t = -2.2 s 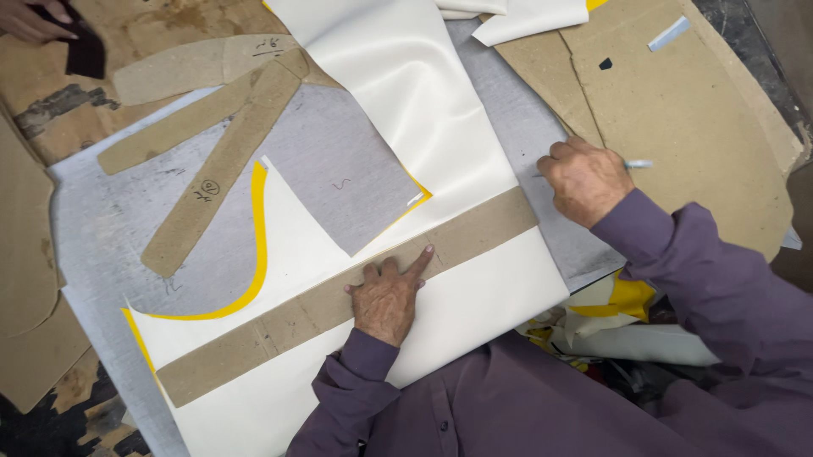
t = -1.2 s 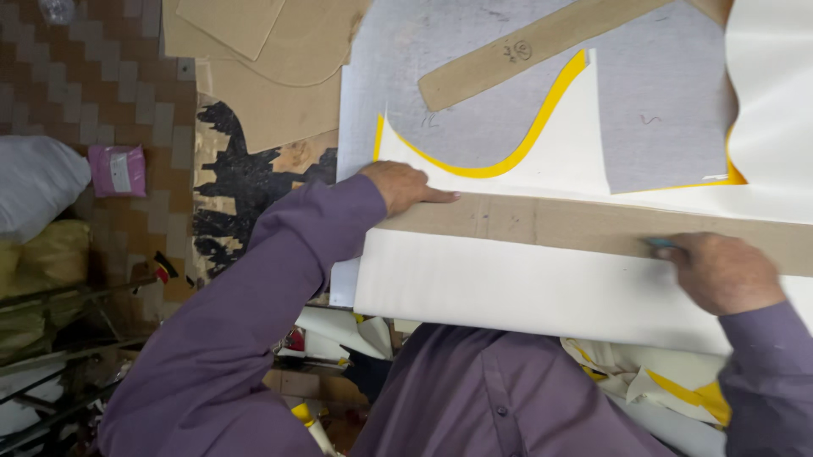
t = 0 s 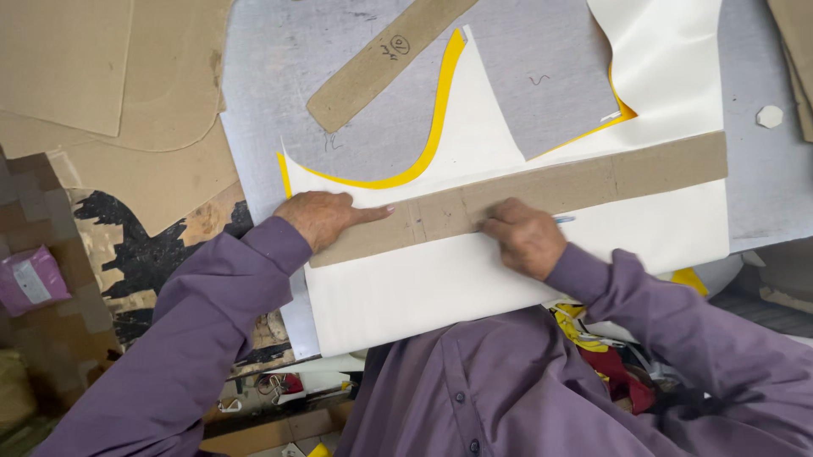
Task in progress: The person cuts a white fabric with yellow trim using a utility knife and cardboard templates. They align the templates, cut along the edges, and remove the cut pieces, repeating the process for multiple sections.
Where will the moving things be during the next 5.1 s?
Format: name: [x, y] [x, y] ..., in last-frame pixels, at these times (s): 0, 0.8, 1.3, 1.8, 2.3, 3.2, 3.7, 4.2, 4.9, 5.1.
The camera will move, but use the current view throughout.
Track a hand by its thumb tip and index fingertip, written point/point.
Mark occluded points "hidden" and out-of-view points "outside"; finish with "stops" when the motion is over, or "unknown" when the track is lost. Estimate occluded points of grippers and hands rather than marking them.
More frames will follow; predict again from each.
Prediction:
blue utility knife: [546, 221] [682, 178] [768, 150] outside outside outside outside outside outside [646, 211]
long straight cardboard template: [514, 199] [514, 199] [513, 204] [531, 201] [543, 254] stops
narrow white fabric strip: hidden hidden hidden [576, 169] [509, 198] [547, 210] hidden hidden hidden hidden
left hand: [366, 220]/[365, 218] [564, 163]/[622, 148] [565, 209]/[591, 163] [555, 220]/[575, 174] [522, 263]/[506, 218] [425, 254]/[396, 220] [424, 251]/[395, 219] [422, 252]/[394, 220] [422, 254]/[394, 221] [435, 221]/[416, 200]
right hand: [497, 242]/[475, 226] [737, 185]/[711, 176] outside [781, 145]/[776, 127] [715, 156]/[734, 144] [641, 186]/[644, 170] unknown

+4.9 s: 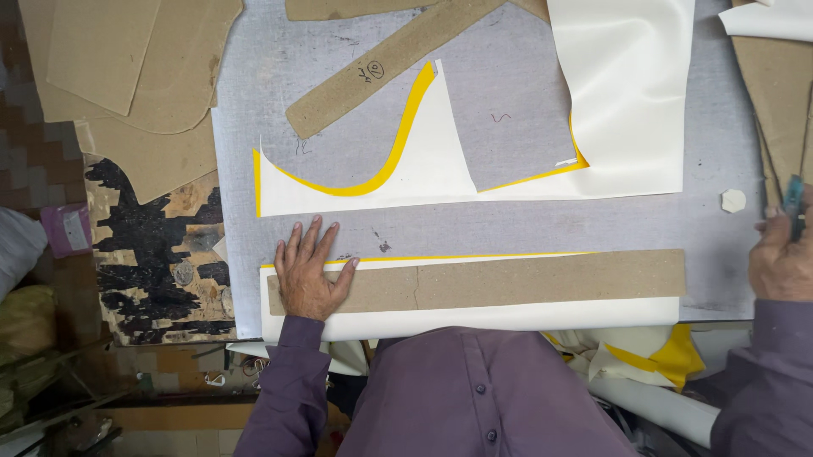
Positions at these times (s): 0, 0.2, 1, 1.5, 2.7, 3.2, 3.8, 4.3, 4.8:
blue utility knife: [794, 206] [586, 259] [508, 241] [473, 164] [499, 163] [474, 237] [519, 171] [507, 148] [512, 143]
curved white and yellow fabric scrap: [432, 168] [432, 168] [432, 168] [414, 170] [430, 149] [426, 203] [424, 201] [424, 199] [434, 195]
left hand: [355, 261]/[335, 226] [365, 232]/[351, 210] [414, 200]/[415, 168] [287, 205]/[268, 199] [312, 160]/[254, 139] [352, 122]/[292, 74] [342, 120]/[309, 83] [354, 121]/[319, 97] [355, 123]/[332, 106]
right hand: [757, 212]/[771, 196] [583, 248]/[588, 222] [499, 242]/[486, 216] [447, 177]/[463, 135] [460, 163]/[465, 148] [440, 228]/[447, 218] [485, 170]/[503, 153] [491, 163]/[511, 138] [495, 146]/[507, 129]

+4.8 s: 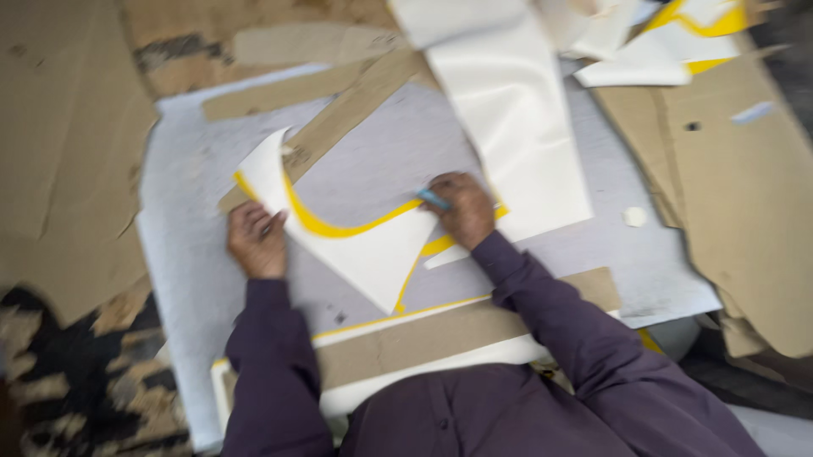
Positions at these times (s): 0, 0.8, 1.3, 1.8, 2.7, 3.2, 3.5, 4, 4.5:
blue utility knife: [436, 201] [490, 198] [639, 119] [602, 123] [595, 186] [592, 214] [613, 213] hidden hidden
long straight cardboard template: [426, 341] [426, 341] [426, 341] [426, 341] [766, 172] [728, 204] stops
large white and yellow fabric piece: [508, 95] [508, 95] [508, 95] [508, 95] [508, 95] [504, 92] [508, 98] [571, 332] [547, 319]
curved white and yellow fabric scrap: [375, 260] [409, 253] [556, 170] [674, 25] stops
left hand: [286, 208]/[260, 198] [369, 265]/[354, 240] [406, 357]/[399, 310] [389, 383]/[379, 325] [408, 339]/[380, 300] [402, 334]/[380, 300] [404, 314]/[366, 275] [478, 263]/[505, 227] [304, 309]/[317, 299]
right hand: [419, 208]/[426, 192] [460, 215]/[461, 188] [637, 115]/[620, 107] [582, 139]/[587, 118] [726, 249]/[742, 235] [571, 220]/[605, 207] [582, 203]/[597, 191] [614, 410]/[608, 390] [644, 267]/[670, 246]

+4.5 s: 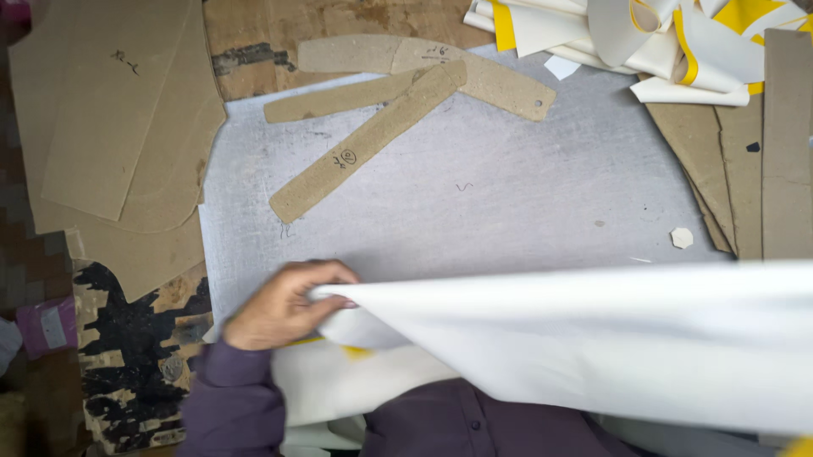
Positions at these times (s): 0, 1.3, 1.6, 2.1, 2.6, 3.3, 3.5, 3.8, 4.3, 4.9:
blue utility knife: hidden [634, 213] [633, 216] [626, 218] [649, 233] [617, 177] [615, 176] [613, 176] [611, 185] [601, 141]
large white and yellow fabric piece: [597, 330] [438, 213] [437, 212] [434, 220] [438, 237] [434, 241] [434, 241] [435, 240] [435, 241] [446, 208]
left hand: [349, 303]/[362, 295] [293, 258]/[281, 256] [282, 256]/[278, 259] [281, 250]/[277, 250] [270, 267]/[268, 269] [283, 254]/[275, 254] [283, 258]/[276, 257] [284, 260]/[273, 252] [321, 267]/[269, 242] [340, 332]/[319, 225]
right hand: [700, 287]/[729, 268] [594, 220]/[602, 219] [596, 227]/[604, 229] [588, 235]/[604, 229] [606, 238]/[611, 239] [574, 194]/[587, 187] [576, 193]/[586, 188] [575, 193]/[586, 186] [573, 201]/[595, 192] [578, 160]/[559, 131]

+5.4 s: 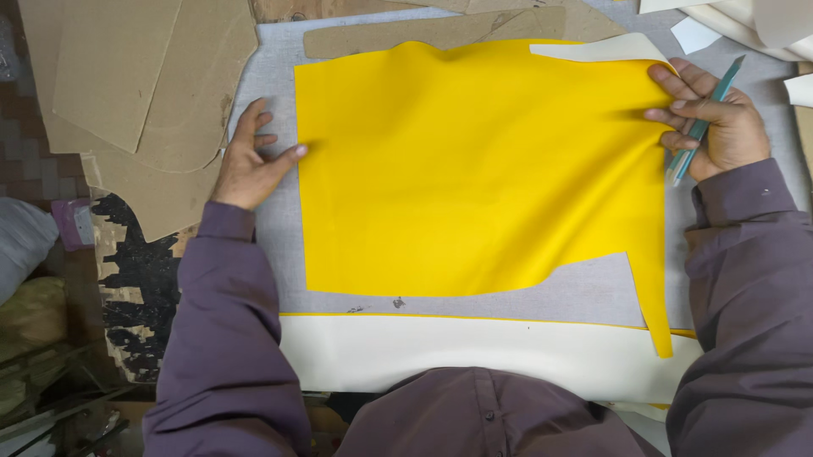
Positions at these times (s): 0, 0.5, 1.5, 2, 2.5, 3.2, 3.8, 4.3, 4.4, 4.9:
blue utility knife: [705, 121] [716, 78] hidden hidden [710, 230] [705, 221] [745, 239] [722, 282] [730, 286] [736, 234]
large white and yellow fabric piece: [476, 171] [480, 169] [459, 166] [471, 222] [473, 242] [483, 238] [480, 254] [491, 256] [493, 253] [479, 246]
left hand: [306, 151]/[259, 91] [332, 83]/[320, 57] [274, 59]/[276, 49] [272, 247]/[277, 241] [304, 286]/[314, 269] [327, 249]/[313, 238] [305, 254]/[303, 240] [361, 268]/[320, 232] [407, 273]/[372, 225] [501, 289]/[486, 205]
right hand: [679, 103]/[668, 52] [674, 49]/[672, 47] unknown

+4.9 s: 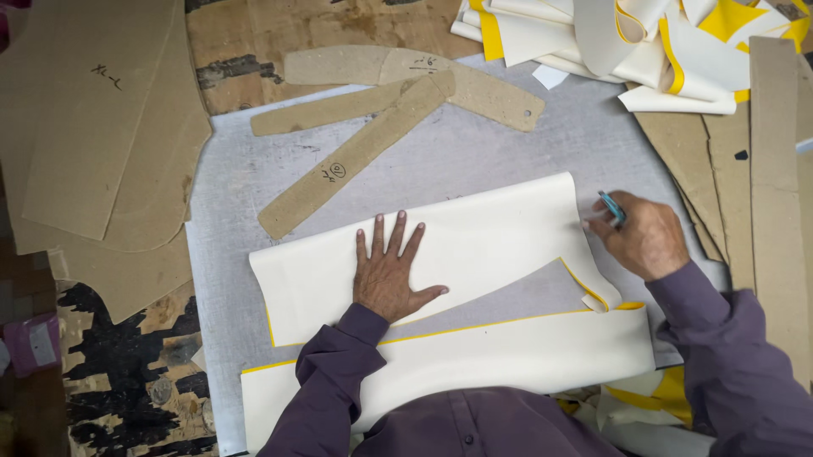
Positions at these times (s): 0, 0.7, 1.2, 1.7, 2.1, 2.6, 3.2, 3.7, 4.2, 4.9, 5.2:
blue utility knife: [612, 208] [525, 73] [587, 238] [605, 237] [563, 222] [573, 220] [551, 245] [552, 254] stops
curved cardboard template: [409, 67] [431, 52] [539, 220] [435, 278] [424, 286] [422, 288] [412, 292] [418, 290] stops
left hand: [447, 293]/[419, 225] [440, 300]/[408, 222] [447, 288]/[455, 259] [308, 315]/[324, 295] [302, 300]/[308, 281] [291, 337]/[261, 282] [283, 339]/[267, 293] [292, 333]/[278, 292] [289, 337]/[280, 296] [292, 335]/[286, 299] [292, 337]/[286, 301]
right hand: [585, 225]/[598, 208] [496, 104]/[514, 78] [551, 226]/[554, 189] [566, 226]/[591, 187] [528, 247]/[547, 215] [536, 234]/[545, 225] [523, 267]/[526, 229] [528, 269]/[531, 236] [533, 270]/[537, 241] stops

